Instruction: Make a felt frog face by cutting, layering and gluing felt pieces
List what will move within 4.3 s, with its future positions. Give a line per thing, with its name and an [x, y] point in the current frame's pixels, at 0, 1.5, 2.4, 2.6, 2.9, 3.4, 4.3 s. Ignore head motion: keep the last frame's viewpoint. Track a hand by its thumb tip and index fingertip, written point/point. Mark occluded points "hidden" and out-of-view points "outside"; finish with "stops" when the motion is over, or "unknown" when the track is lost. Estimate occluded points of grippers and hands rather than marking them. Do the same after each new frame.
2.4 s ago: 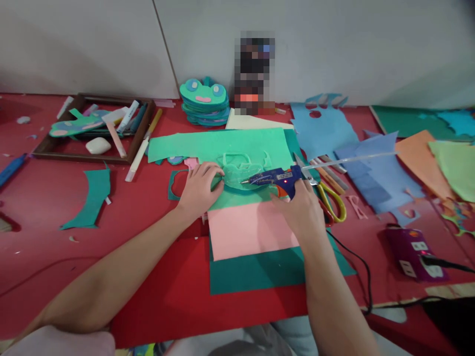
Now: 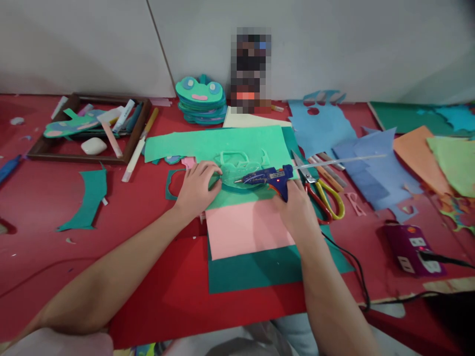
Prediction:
blue hot glue gun: [274, 176] [283, 176] [289, 172] [292, 171] [294, 171] [298, 171] [302, 169]
right hand: [279, 195]/[277, 188] [286, 193]/[286, 186] [296, 189]/[294, 181] [299, 188]/[297, 181] [300, 188]/[299, 178] [303, 189]/[303, 175] [309, 187]/[307, 174]

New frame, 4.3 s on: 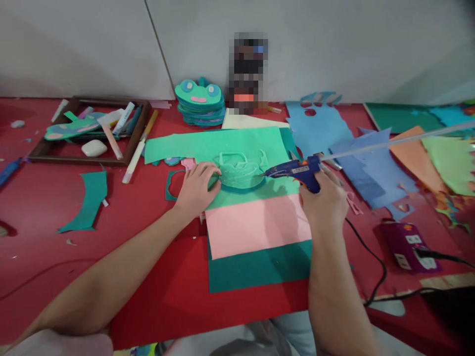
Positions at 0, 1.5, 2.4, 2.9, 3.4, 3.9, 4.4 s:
blue hot glue gun: [299, 169] [326, 156] [316, 159] stops
light green felt frog face cutout: [240, 176] [240, 176] [240, 176] [240, 176] [242, 174] [234, 161] [236, 161]
left hand: [217, 181]/[220, 177] [216, 180]/[218, 170] [216, 180]/[217, 169] [216, 179]/[218, 174] [216, 176]/[218, 178] [207, 167]/[206, 168] [210, 169]/[209, 170]
right hand: [306, 186]/[304, 174] [331, 158]/[320, 168] [267, 166]/[265, 171] [264, 167]/[263, 173] [268, 166]/[266, 173] [267, 165]/[254, 170] [255, 170]/[250, 171]

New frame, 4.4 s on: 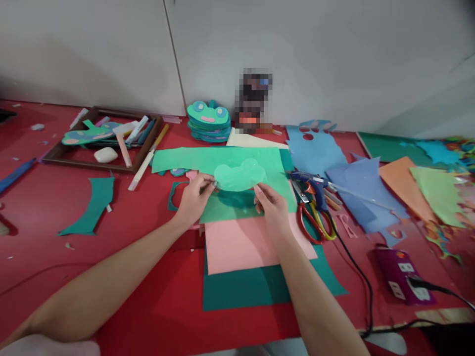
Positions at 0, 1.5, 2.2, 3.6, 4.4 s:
light green felt frog face cutout: [239, 177] [245, 173] [234, 177] [246, 186] [253, 195]
left hand: [214, 183]/[213, 183] [211, 188]/[214, 176] [209, 188]/[213, 193] [215, 191]/[217, 192] [221, 193]/[222, 178]
right hand: [256, 188]/[251, 188] [257, 191]/[254, 194] [250, 200]/[242, 185] [262, 191]/[273, 181] [273, 199]/[270, 198]

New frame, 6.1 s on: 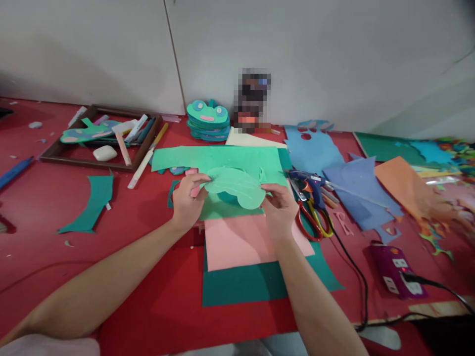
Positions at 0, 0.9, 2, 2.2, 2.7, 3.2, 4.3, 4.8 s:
light green felt frog face cutout: [235, 186] [235, 185] [246, 189] [243, 191] stops
left hand: [207, 185]/[207, 179] [207, 184]/[208, 180] [224, 187]/[223, 189] [224, 189]/[222, 191] [222, 190]/[221, 192] [220, 190]/[220, 192] [248, 219]/[252, 199] [249, 221]/[251, 199]
right hand: [258, 195]/[262, 188] [264, 194]/[263, 193] [269, 188]/[270, 193] [264, 190]/[266, 195] [261, 191]/[263, 197] [260, 194]/[262, 199] [262, 196]/[254, 188] [264, 189]/[268, 176]

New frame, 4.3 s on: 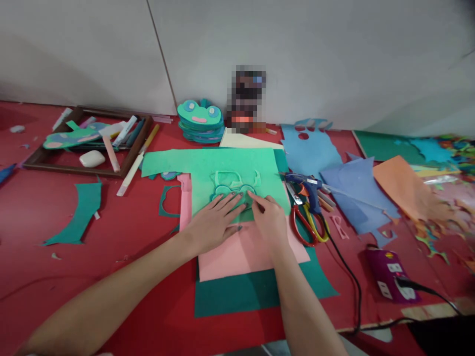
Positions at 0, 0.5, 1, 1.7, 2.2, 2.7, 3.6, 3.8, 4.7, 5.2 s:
left hand: [242, 227]/[247, 205] [242, 228]/[245, 204] [246, 220]/[247, 199] [220, 190]/[222, 196] [233, 201]/[228, 191] [233, 200]/[226, 204] [224, 193]/[223, 192] [226, 194]/[224, 201] [229, 198]/[226, 203] [229, 200]/[226, 201]
right hand: [257, 202]/[249, 192] [258, 195]/[263, 181] [253, 190]/[252, 196] [260, 189]/[256, 195] [239, 196]/[232, 191] [242, 195]/[234, 192] [245, 192]/[241, 204] [245, 192]/[240, 203] [236, 197]/[239, 193] [232, 199]/[234, 197]

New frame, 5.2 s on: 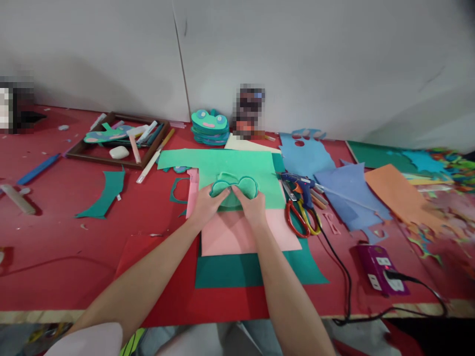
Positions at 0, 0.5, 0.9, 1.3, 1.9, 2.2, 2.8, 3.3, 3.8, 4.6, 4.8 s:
left hand: [230, 188]/[228, 191] [228, 188]/[225, 193] [229, 187]/[227, 191] [229, 187]/[227, 190] [228, 188]/[227, 190] [228, 186]/[225, 192] [226, 182]/[221, 196] [235, 187]/[230, 200] [237, 190]/[232, 212] stops
right hand: [232, 186]/[235, 187] [233, 187]/[234, 188] [234, 187]/[234, 187] [235, 187]/[235, 186] [234, 188]/[234, 188] [238, 184]/[236, 189] [248, 181]/[243, 192] [259, 180]/[252, 186] [243, 183]/[234, 188] unknown

